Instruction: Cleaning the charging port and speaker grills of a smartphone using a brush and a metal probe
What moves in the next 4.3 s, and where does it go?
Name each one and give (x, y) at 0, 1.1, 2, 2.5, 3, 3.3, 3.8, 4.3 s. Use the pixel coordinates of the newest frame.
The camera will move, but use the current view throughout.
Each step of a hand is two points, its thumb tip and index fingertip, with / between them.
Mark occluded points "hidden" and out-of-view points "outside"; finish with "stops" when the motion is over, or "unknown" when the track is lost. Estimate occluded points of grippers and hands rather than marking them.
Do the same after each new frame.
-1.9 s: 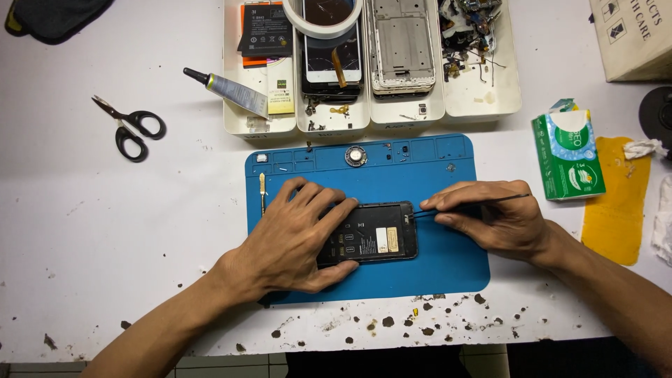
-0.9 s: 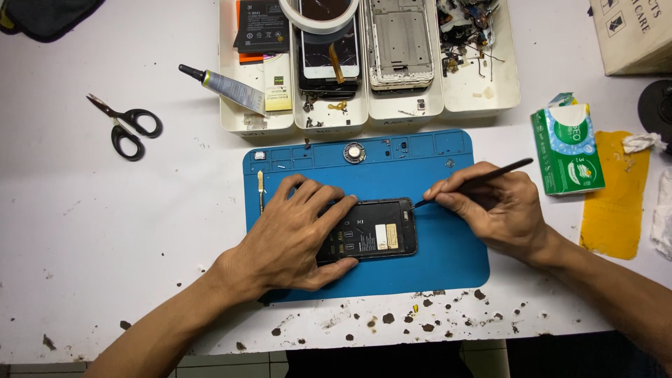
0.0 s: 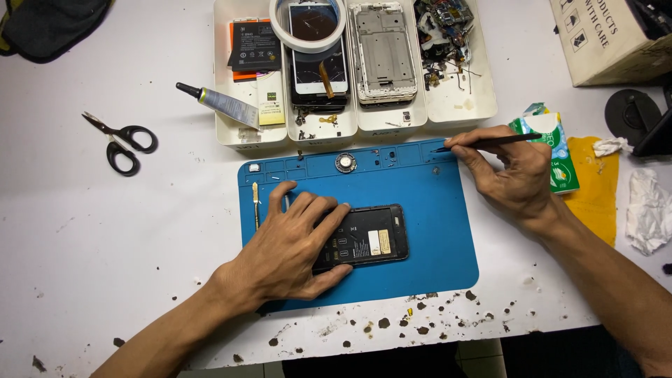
black tweezers: (488, 142) (480, 168) (453, 205) (453, 208) (454, 214) (457, 207) (501, 141) (485, 149)
right hand: (453, 148)/(461, 137) (445, 184)/(446, 172) (424, 223)/(423, 209) (422, 226)/(422, 212) (422, 230)/(420, 215) (426, 223)/(427, 210) (464, 151)/(470, 138) (453, 158)/(460, 141)

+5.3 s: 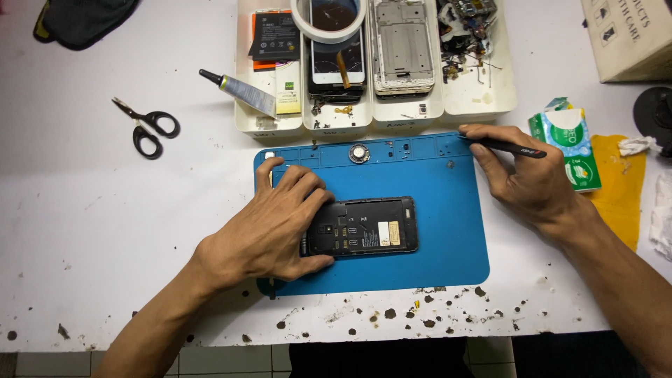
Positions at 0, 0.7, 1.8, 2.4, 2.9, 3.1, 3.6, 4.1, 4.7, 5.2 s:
black smartphone: (357, 227) (381, 233) (372, 239) (378, 240) (395, 209) (403, 201) (397, 195) (394, 199) (387, 209) (384, 199)
black tweezers: (504, 146) (477, 191) (429, 199) stops
left hand: (332, 266)/(327, 202) (332, 248)/(360, 198) (317, 192)/(313, 190) (328, 212)/(330, 193) (336, 195)/(335, 164) (339, 184)/(339, 164) (332, 191)/(335, 179) (328, 198)/(336, 194) (337, 210)/(347, 210) (314, 198)/(340, 188)
right hand: (472, 150)/(472, 129) (459, 217)/(444, 197) (386, 312)/(377, 270) (398, 305)/(397, 280) (453, 253)/(439, 228) (466, 227)/(456, 208) (462, 210)/(449, 196) (456, 206)/(442, 196) (426, 219)/(419, 210) (418, 247)/(423, 221)

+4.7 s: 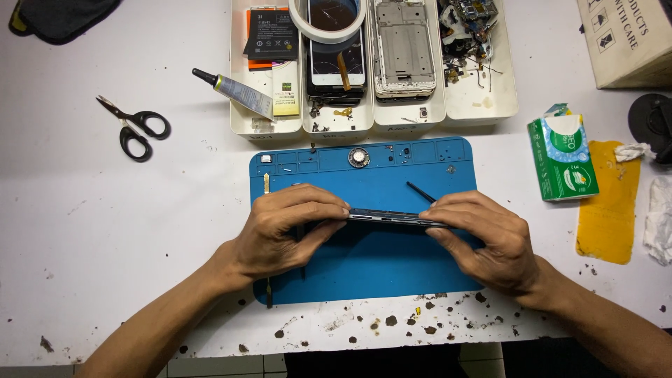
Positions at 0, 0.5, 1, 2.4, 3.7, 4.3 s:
gold metal probe: (269, 288) (269, 288) (269, 288) (375, 338) (504, 293) (483, 292)
left hand: (339, 218)/(351, 219) (315, 205)/(342, 196) (325, 198)/(338, 192) (335, 209)/(340, 201) (365, 222)/(374, 211) (365, 222)/(375, 212)
right hand: (429, 227)/(422, 217) (422, 256)/(429, 231) (302, 308)/(310, 298) (396, 362)/(369, 356) (460, 267)/(431, 256) (447, 264)/(423, 251)

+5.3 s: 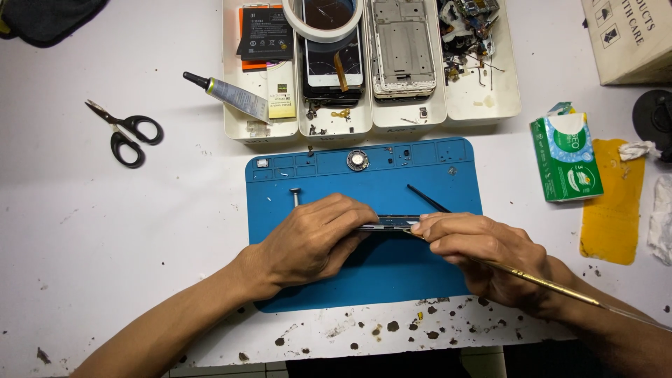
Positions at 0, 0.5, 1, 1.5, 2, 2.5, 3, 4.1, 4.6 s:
gold metal probe: (530, 278) (497, 306) (517, 297) (514, 299) (507, 304) (538, 230) (483, 325) (523, 298) (530, 244)
right hand: (452, 258)/(435, 242) (444, 269)/(428, 256) (439, 265)/(425, 249) (435, 258)/(423, 252) (436, 265)/(423, 250) (447, 238)/(434, 222) (422, 274)/(409, 265) (433, 259)/(418, 249) (443, 236)/(429, 232)

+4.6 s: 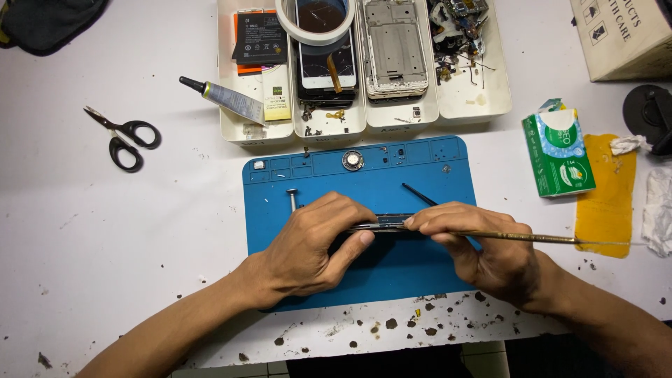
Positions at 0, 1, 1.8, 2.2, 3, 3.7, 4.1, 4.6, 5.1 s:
black smartphone: (384, 223) (385, 221) (397, 225) stops
gold metal probe: (520, 237) (516, 299) (530, 286) (535, 292) (495, 322) (535, 295) (537, 267) (523, 327) (482, 324)
left hand: (368, 231)/(380, 222) (367, 227)/(377, 222) (386, 225)/(395, 230) (387, 227)/(391, 233) (387, 227)/(387, 232) (395, 230)/(395, 234) (394, 230)/(394, 238) (394, 231)/(388, 236) (394, 233)/(388, 236)
right hand: (436, 231)/(422, 228) (435, 260)/(418, 249) (444, 257)/(424, 247) (451, 260)/(431, 250) (446, 282)/(434, 268) (446, 260)/(430, 251) (451, 250)/(433, 245) (471, 296)/(457, 279) (453, 287)/(443, 274)

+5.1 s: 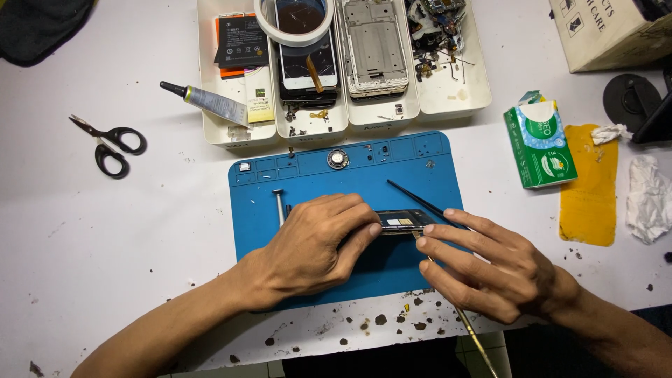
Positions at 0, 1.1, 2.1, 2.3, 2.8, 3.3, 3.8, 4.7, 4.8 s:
black smartphone: (382, 223) (405, 220) (407, 218) (407, 218) (407, 218) (388, 219) (374, 219) stops
gold metal probe: (462, 315) (516, 225) (528, 305) (524, 306) (518, 308) (516, 306) (489, 303) (461, 306) (459, 307)
left hand: (376, 229)/(371, 232) (398, 226)/(390, 230) (397, 221)/(390, 225) (397, 221)/(390, 225) (397, 221)/(389, 226) (380, 221)/(376, 221) (366, 223)/(361, 225) stops
right hand: (434, 279)/(424, 267) (447, 235)/(431, 223) (469, 271)/(456, 255) (469, 274)/(457, 258) (468, 276)/(454, 257) (475, 281)/(452, 260) (442, 270)/(422, 253) (432, 271)/(412, 258) (431, 271)/(410, 258)

